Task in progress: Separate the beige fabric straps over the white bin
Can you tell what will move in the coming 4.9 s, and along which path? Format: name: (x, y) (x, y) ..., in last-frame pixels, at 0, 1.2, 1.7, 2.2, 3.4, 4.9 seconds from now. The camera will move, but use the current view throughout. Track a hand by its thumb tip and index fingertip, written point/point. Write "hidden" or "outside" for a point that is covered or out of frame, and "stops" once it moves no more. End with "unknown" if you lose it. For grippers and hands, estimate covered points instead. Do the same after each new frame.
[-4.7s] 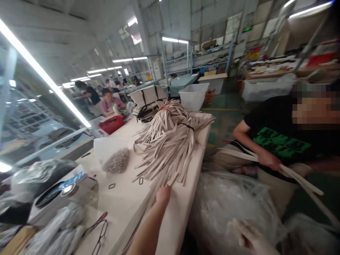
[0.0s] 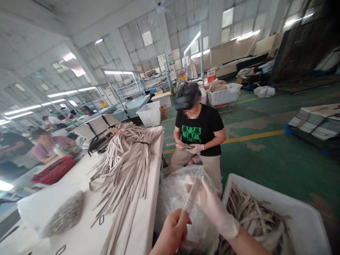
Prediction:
beige fabric strap: (190, 202) (212, 207) (274, 202) (208, 217) hidden hidden
clear plastic sleeve: (195, 190) (207, 227) (263, 203) (208, 217) hidden hidden
left hand: (190, 207)/(192, 220) (205, 223)/(209, 233) (198, 225)/(198, 227) (143, 214)/(146, 213) (166, 178)/(169, 180) (127, 187)/(128, 187)
right hand: (194, 188)/(183, 189) (218, 189)/(212, 190) (285, 210)/(274, 203) (193, 209)/(192, 204) (166, 206)/(163, 202) unknown

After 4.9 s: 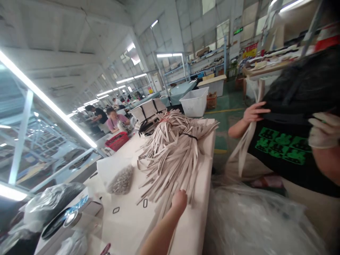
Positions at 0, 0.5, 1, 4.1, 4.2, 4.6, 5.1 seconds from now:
beige fabric strap: (178, 205) (199, 190) hidden hidden hidden hidden hidden
left hand: (183, 196)/(184, 195) (202, 195)/(203, 194) unknown

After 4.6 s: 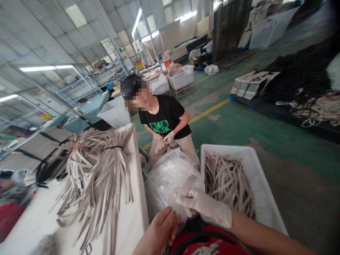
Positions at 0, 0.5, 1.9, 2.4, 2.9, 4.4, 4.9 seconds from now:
beige fabric strap: (182, 197) (181, 213) (176, 181) (169, 190) (192, 194) hidden hidden
clear plastic sleeve: (187, 187) (184, 203) (174, 193) (171, 200) (189, 199) hidden hidden
left hand: (178, 208)/(180, 222) (175, 223)/(173, 238) (176, 188)/(179, 199) (169, 169)/(174, 170) (181, 213)/(184, 224) (135, 222)/(139, 218) (147, 184)/(148, 182)
right hand: (175, 200)/(169, 194) (191, 173)/(188, 173) (175, 173)/(169, 178) (170, 208)/(168, 211) (206, 162)/(202, 159) (151, 173)/(152, 174) (146, 174)/(153, 175)

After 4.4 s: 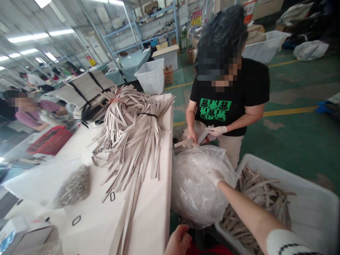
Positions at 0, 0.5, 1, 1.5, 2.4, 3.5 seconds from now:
clear plastic sleeve: (206, 170) (301, 234) outside outside outside hidden
left hand: (187, 237)/(189, 230) (292, 247)/(279, 234) outside outside unknown
right hand: (205, 172)/(210, 175) (334, 246)/outside outside unknown

